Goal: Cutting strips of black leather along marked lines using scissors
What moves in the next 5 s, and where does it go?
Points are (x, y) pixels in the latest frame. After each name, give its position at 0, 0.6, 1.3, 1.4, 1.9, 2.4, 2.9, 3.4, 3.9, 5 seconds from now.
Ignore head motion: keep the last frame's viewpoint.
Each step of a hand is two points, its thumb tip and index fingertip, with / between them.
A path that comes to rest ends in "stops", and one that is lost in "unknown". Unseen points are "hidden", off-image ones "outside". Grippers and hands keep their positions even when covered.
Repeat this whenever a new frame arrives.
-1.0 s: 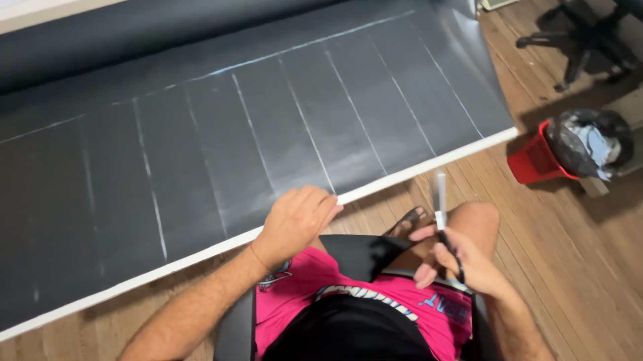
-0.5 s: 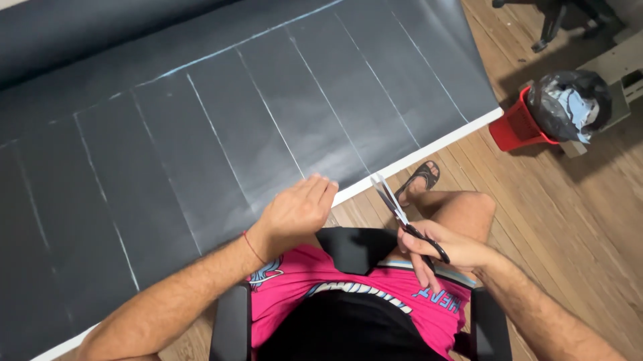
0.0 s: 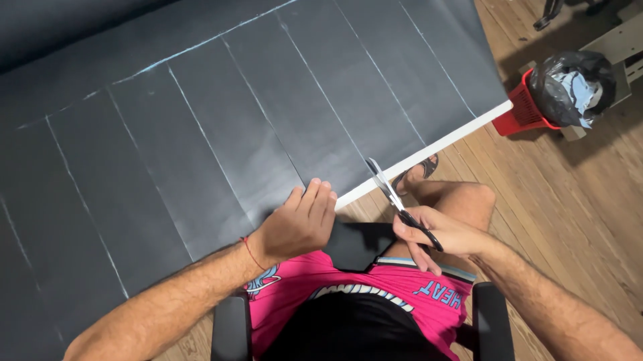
black-handled scissors: (399, 206) (393, 202) (392, 202) (392, 202) (389, 199) (388, 197) (384, 189) (382, 183) (381, 183) (364, 159)
black leather sheet with chalk lines: (231, 135) (232, 137) (233, 138) (233, 138) (233, 139) (231, 138) (229, 138) (229, 140) (228, 143) (221, 146)
left hand: (330, 210)/(333, 196) (327, 206)/(329, 194) (328, 207)/(331, 195) (328, 206)/(332, 194) (329, 205)/(331, 194) (327, 206)/(330, 194) (330, 205)/(329, 193) (330, 203)/(329, 192) (347, 186)/(346, 188) (347, 204)/(347, 188)
right hand: (399, 227)/(406, 239) (388, 225)/(402, 234) (389, 226)/(405, 235) (388, 226)/(403, 235) (384, 223)/(398, 234) (383, 220)/(399, 233) (381, 207)/(395, 224) (377, 200)/(396, 221) (374, 202)/(393, 222) (354, 173)/(380, 198)

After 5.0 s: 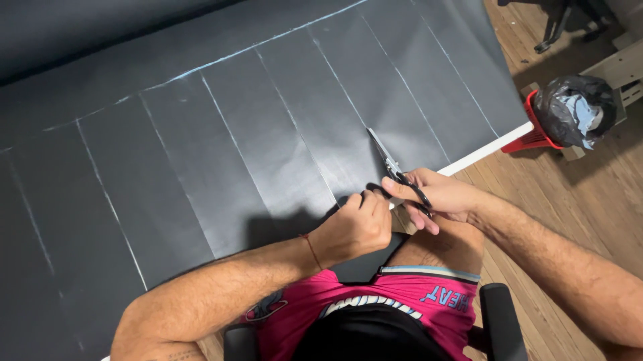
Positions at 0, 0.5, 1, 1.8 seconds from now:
black-handled scissors: (397, 171) (385, 152) (374, 132) (353, 95)
right hand: (386, 185)/(411, 210) (368, 162)/(402, 195) (360, 143)/(394, 175) (334, 103)/(373, 141)

